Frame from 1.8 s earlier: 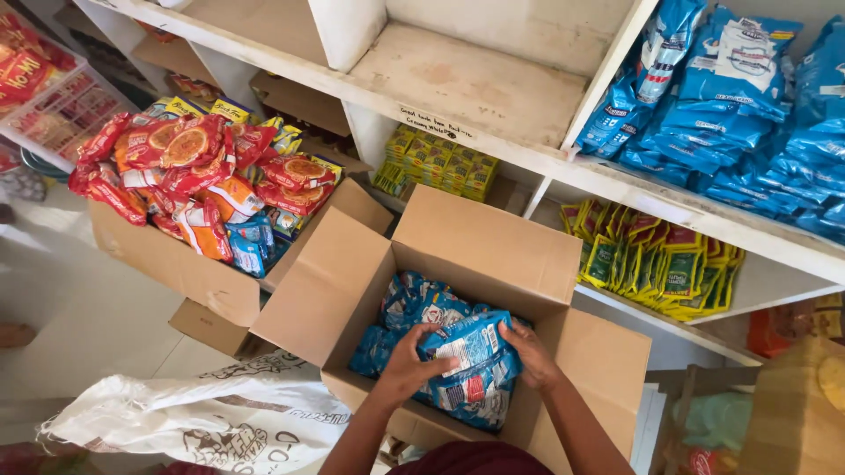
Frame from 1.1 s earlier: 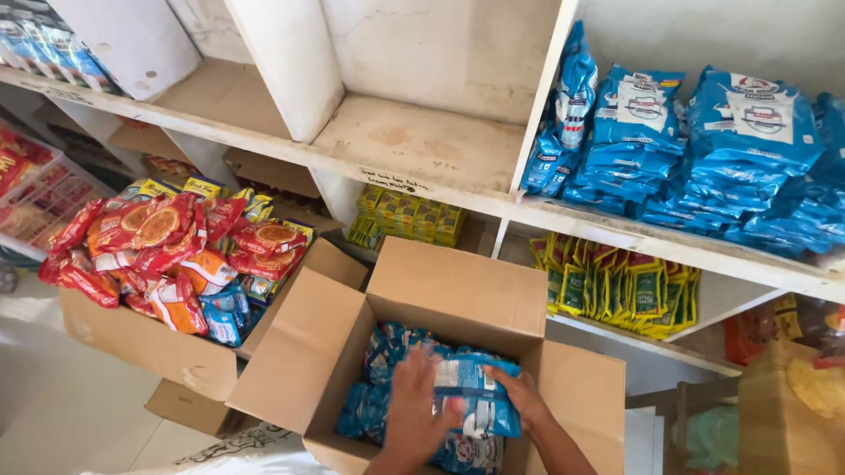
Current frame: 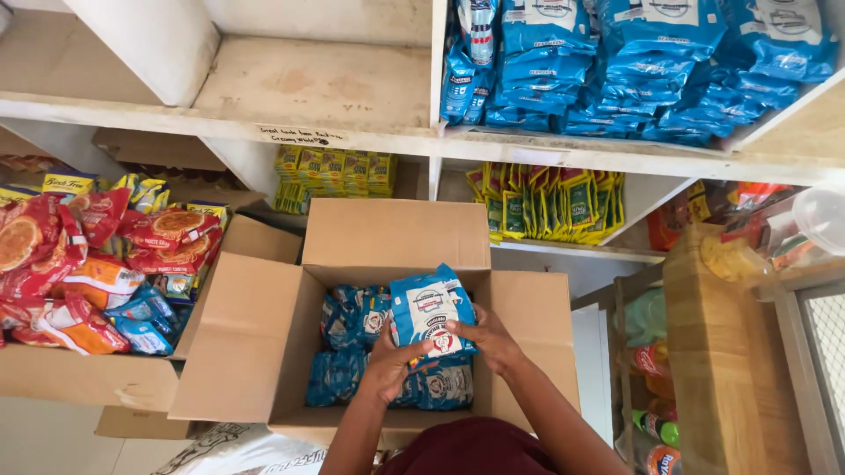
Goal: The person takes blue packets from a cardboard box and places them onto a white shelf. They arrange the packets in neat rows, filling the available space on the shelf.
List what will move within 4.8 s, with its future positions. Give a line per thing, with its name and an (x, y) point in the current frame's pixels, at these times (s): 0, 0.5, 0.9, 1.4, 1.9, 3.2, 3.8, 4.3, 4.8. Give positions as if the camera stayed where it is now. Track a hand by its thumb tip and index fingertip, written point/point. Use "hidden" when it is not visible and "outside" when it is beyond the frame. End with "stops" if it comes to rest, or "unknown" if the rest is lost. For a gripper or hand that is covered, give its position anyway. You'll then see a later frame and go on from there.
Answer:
blue Bear Brand milk packet: (433, 317) (444, 315) (517, 189) outside outside outside outside outside outside
left hand: (430, 344)/(412, 309) (433, 329)/(434, 306) (492, 188)/(480, 168) outside outside outside (575, 41)/(577, 46) (566, 31)/(558, 31) (598, 24)/(572, 28)
right hand: (448, 323)/(445, 304) (460, 306)/(455, 295) (552, 180)/(547, 172) outside outside outside outside outside outside

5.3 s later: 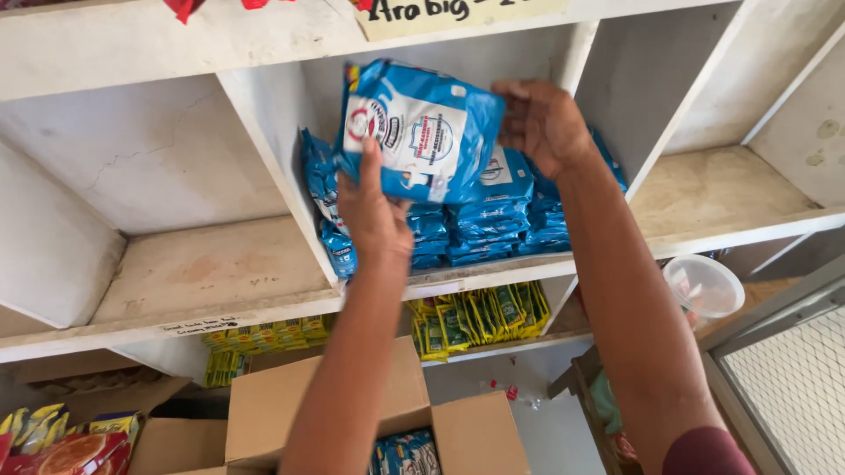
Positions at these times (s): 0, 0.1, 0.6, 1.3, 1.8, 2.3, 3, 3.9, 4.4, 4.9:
blue Bear Brand milk packet: (420, 133) (437, 146) (407, 124) (402, 138) (395, 154) (390, 158) (378, 164) (389, 169) (389, 165) (395, 158)
left hand: (372, 146)/(368, 139) (391, 135)/(386, 127) (389, 115)/(383, 111) (380, 126)/(373, 122) (415, 133)/(399, 114) (377, 176)/(385, 155) (419, 238)/(406, 195) (438, 215)/(451, 241) (441, 220)/(449, 245) (454, 239)/(446, 250)
right hand: (509, 83)/(483, 97) (491, 78)/(468, 93) (423, 92)/(425, 90) (416, 128)/(414, 128) (430, 112)/(432, 113) (376, 127)/(371, 114) (363, 152)/(360, 118) (346, 165)/(353, 122) (345, 154)/(356, 114) (348, 106)/(377, 117)

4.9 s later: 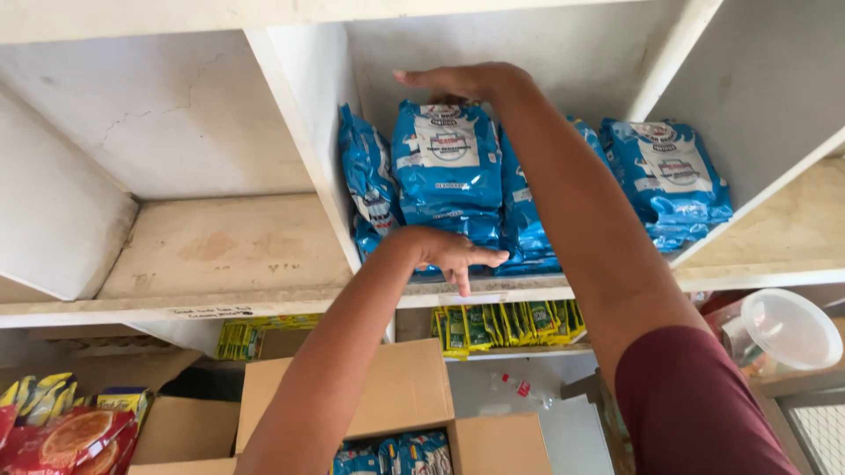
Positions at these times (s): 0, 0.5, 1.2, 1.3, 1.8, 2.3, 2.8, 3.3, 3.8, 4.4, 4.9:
left hand: (504, 256)/(488, 261) (507, 231)/(496, 254) (498, 120)/(481, 121) (503, 124)/(484, 97) (500, 143)/(474, 107) (628, 146)/(596, 110) (624, 140)/(590, 114) (601, 103)/(568, 88) (469, 249)/(465, 223) outside outside
right hand: (397, 83)/(427, 97) (392, 120)/(422, 145) (517, 100)/(514, 73) (524, 139)/(528, 101) (517, 157)/(524, 123) (534, 305)/(540, 305) (517, 258)/(524, 276) (522, 283)/(551, 298) (471, 413)/(480, 405) outside outside

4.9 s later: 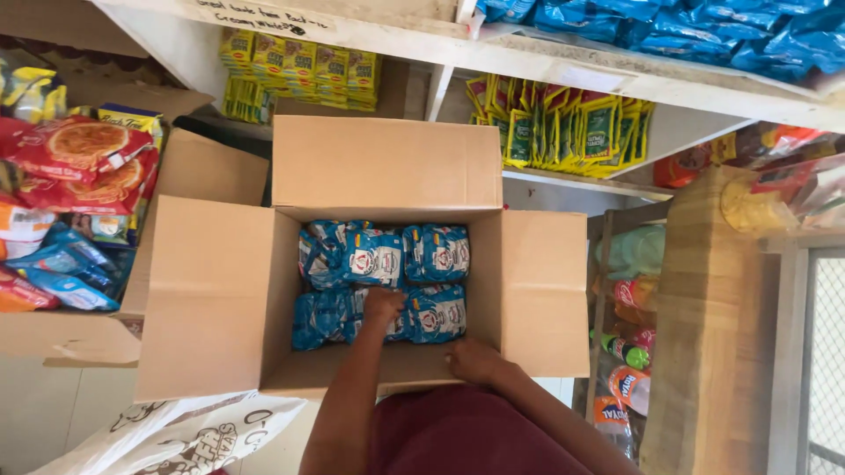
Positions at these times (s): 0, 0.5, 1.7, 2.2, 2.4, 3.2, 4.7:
blue Bear Brand milk packet: (436, 252) (436, 252) (409, 281) (414, 271) (423, 276) (429, 278) (435, 291)
left hand: (410, 285)/(402, 293) (449, 258)/(450, 273) (373, 313)/(369, 287) (430, 355)/(401, 295) (444, 355)/(412, 302) (450, 352)/(422, 299) (445, 329)/(409, 281)
right hand: (447, 360)/(443, 357) (454, 355)/(461, 357) (439, 308)/(437, 252) (458, 292)/(460, 248) (483, 306)/(466, 266) (468, 297)/(471, 283) (460, 249)/(464, 250)

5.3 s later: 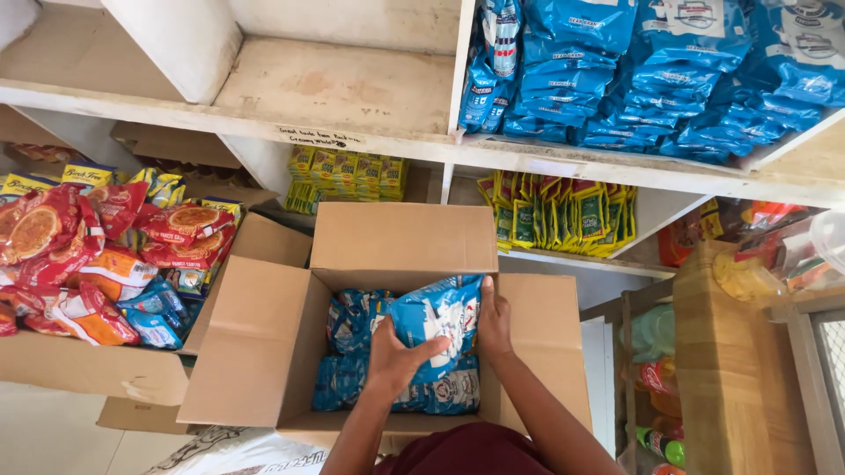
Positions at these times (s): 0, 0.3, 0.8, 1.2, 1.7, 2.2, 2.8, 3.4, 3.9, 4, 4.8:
blue Bear Brand milk packet: (436, 326) (433, 321) (386, 318) (394, 305) (426, 305) (413, 318) (433, 334) (413, 317) (422, 295) (427, 308) (444, 335)
left hand: (445, 341)/(422, 313) (432, 330)/(416, 307) (389, 340)/(365, 317) (392, 313)/(382, 302) (388, 338)/(392, 323) (412, 353)/(401, 322) (427, 374)/(416, 338) (410, 338)/(404, 319) (422, 329)/(416, 305) (377, 352)/(400, 310) (425, 356)/(429, 333)
right hand: (485, 278)/(475, 302) (485, 275)/(478, 299) (503, 283)/(498, 305) (443, 331)/(436, 336) (436, 335)/(437, 311) (439, 327)/(443, 298) (464, 292)/(470, 287) (431, 342)/(433, 322) (442, 325)/(446, 308) (455, 332)/(454, 312) (467, 296)/(464, 292)

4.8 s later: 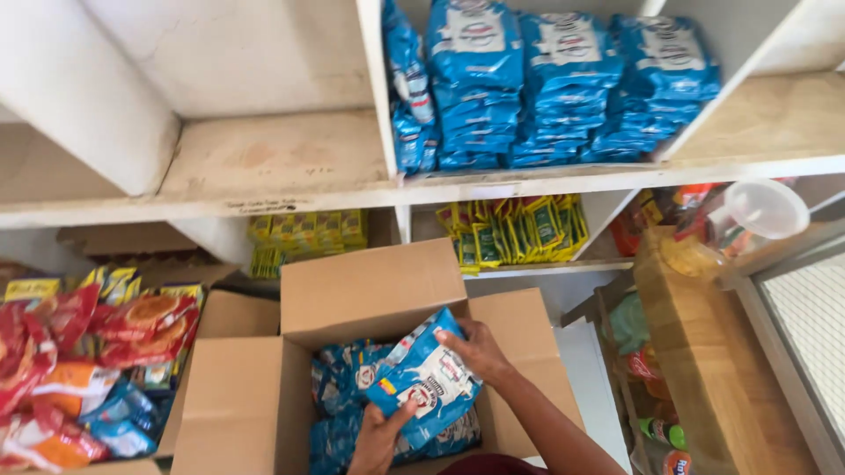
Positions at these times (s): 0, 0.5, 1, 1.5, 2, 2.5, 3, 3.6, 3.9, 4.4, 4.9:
blue Bear Brand milk packet: (425, 379) (408, 387) (401, 363) (394, 341) (402, 343) (409, 351) (406, 362) (396, 347) (397, 345) (383, 332) (376, 331)
left hand: (411, 404)/(411, 379) (388, 402)/(403, 391) (429, 405)/(431, 377) (400, 376)/(379, 350) (403, 376)/(387, 352) (411, 371)/(397, 356) (402, 370)/(393, 354) (409, 378)/(387, 352) (398, 371)/(383, 355) (388, 364)/(373, 335) (371, 355)/(366, 335)
right hand: (439, 335)/(437, 332) (431, 335)/(433, 321) (406, 333)/(425, 325) (437, 347)/(426, 326) (421, 358)/(422, 319) (421, 369)/(422, 336) (420, 373)/(418, 333) (422, 363)/(420, 330) (418, 371)/(419, 339) (408, 328)/(405, 316) (408, 352)/(406, 332)

